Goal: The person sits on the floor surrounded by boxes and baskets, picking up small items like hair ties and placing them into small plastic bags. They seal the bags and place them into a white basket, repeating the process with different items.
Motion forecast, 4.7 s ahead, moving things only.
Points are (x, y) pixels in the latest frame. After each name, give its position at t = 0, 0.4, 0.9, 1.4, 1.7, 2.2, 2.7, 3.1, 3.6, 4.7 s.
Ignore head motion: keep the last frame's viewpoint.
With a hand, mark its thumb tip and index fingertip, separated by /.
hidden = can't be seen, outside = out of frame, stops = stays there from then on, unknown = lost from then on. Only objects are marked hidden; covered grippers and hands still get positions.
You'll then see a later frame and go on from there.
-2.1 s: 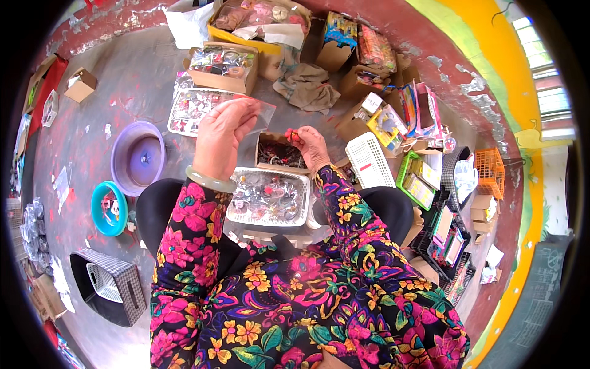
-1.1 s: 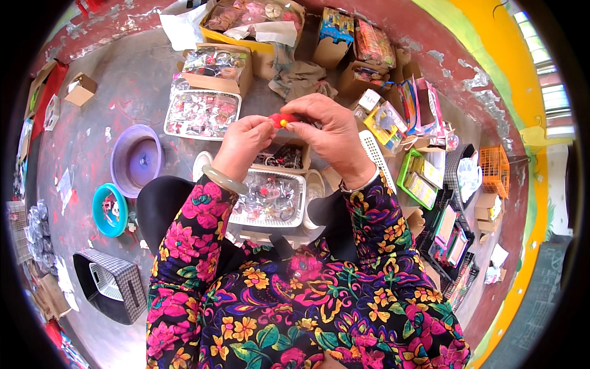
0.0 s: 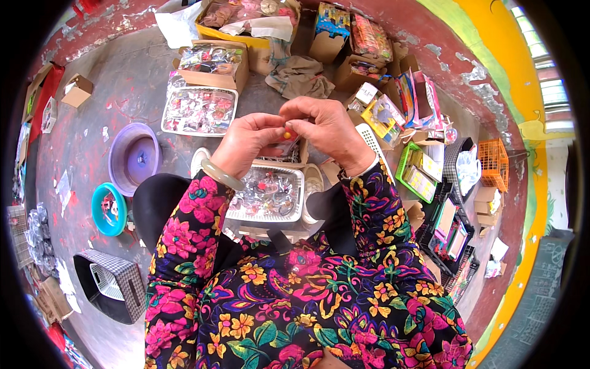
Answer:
small clear plastic bag with red strip: (284, 138) (285, 112) (287, 128) (284, 130) (282, 131) (285, 132) (282, 125) (282, 123) (282, 118) (279, 109)
black hair tie with red flower: (288, 134) (283, 113) (288, 131) (285, 131) (283, 132) (285, 137) (281, 134) (282, 132) (283, 129) (284, 119)
left hand: (280, 128)/(285, 124) (268, 117)/(276, 110) (272, 118)/(284, 118) (276, 119)/(287, 116) (277, 120)/(288, 116) (282, 124)/(291, 117) (271, 117)/(284, 114) (273, 116)/(288, 113) (267, 113)/(278, 109) (263, 108)/(276, 103)
right hand: (294, 122)/(287, 111) (309, 100)/(311, 81) (306, 105)/(304, 101) (306, 114)/(304, 108) (303, 118)/(299, 115) (302, 122)/(299, 121) (294, 123)/(292, 115) (293, 121)/(294, 114) (295, 104)/(305, 94) (294, 96)/(288, 98)

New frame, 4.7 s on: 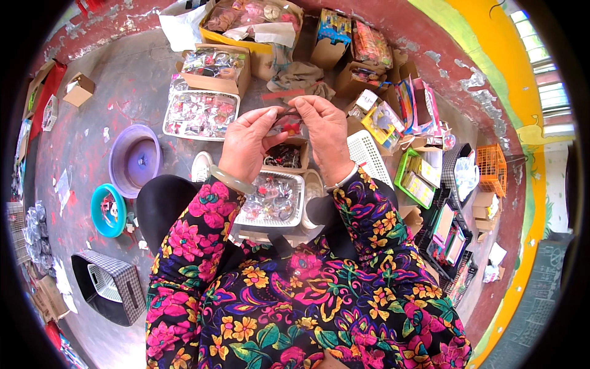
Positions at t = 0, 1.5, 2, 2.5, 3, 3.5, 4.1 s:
small clear plastic bag with red strip: (284, 114) (276, 111) (281, 116) (277, 126) (282, 140) hidden hidden
black hair tie with red flower: (289, 125) (280, 119) (283, 122) (276, 135) hidden hidden hidden
left hand: (269, 113)/(281, 108) (264, 105)/(277, 99) (269, 107)/(282, 104) (269, 114)/(279, 112) (281, 135)/(287, 134) (280, 137)/(286, 134) (278, 140)/(284, 136)
right hand: (298, 102)/(293, 104) (293, 101)/(287, 100) (301, 103)/(295, 103) (302, 99)/(303, 92) (284, 131)/(284, 130) stops

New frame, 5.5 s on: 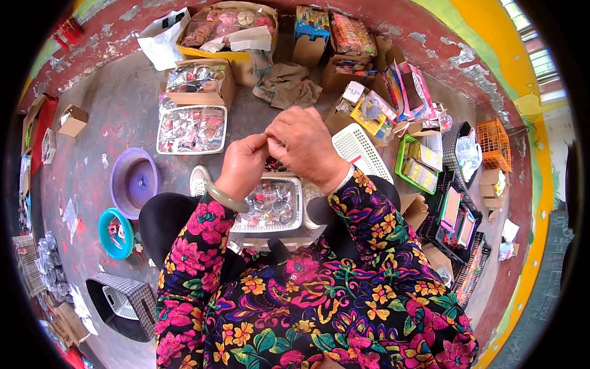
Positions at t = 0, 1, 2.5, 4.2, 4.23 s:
small clear plastic bag with red strip: hidden (269, 144) (268, 155) (261, 159) (267, 158)
right hand: (274, 140)/(276, 138) (274, 129)/(270, 128) (377, 241)/(379, 240) (384, 231)/(382, 229) (386, 232)/(384, 231)

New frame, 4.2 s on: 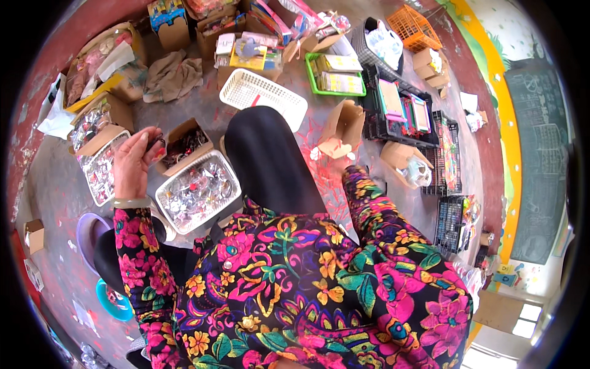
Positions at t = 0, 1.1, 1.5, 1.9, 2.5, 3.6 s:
small clear plastic bag with red strip: (154, 149) (154, 151) (143, 138) (133, 136) (144, 136) (142, 140)
black hair tie with red flower: (156, 149) (155, 151) (144, 136) (134, 137) (145, 136) (143, 142)
left hand: (141, 138)/(150, 131) (142, 137)/(151, 130) (123, 136)/(134, 123) (112, 139)/(123, 124) (125, 138)/(131, 126) (120, 137)/(125, 124)
right hand: (331, 152)/(330, 152) (320, 100)/(310, 101) (162, 116)/(160, 103) (138, 116)/(135, 116) (143, 116)/(140, 115) (152, 114)/(140, 122)

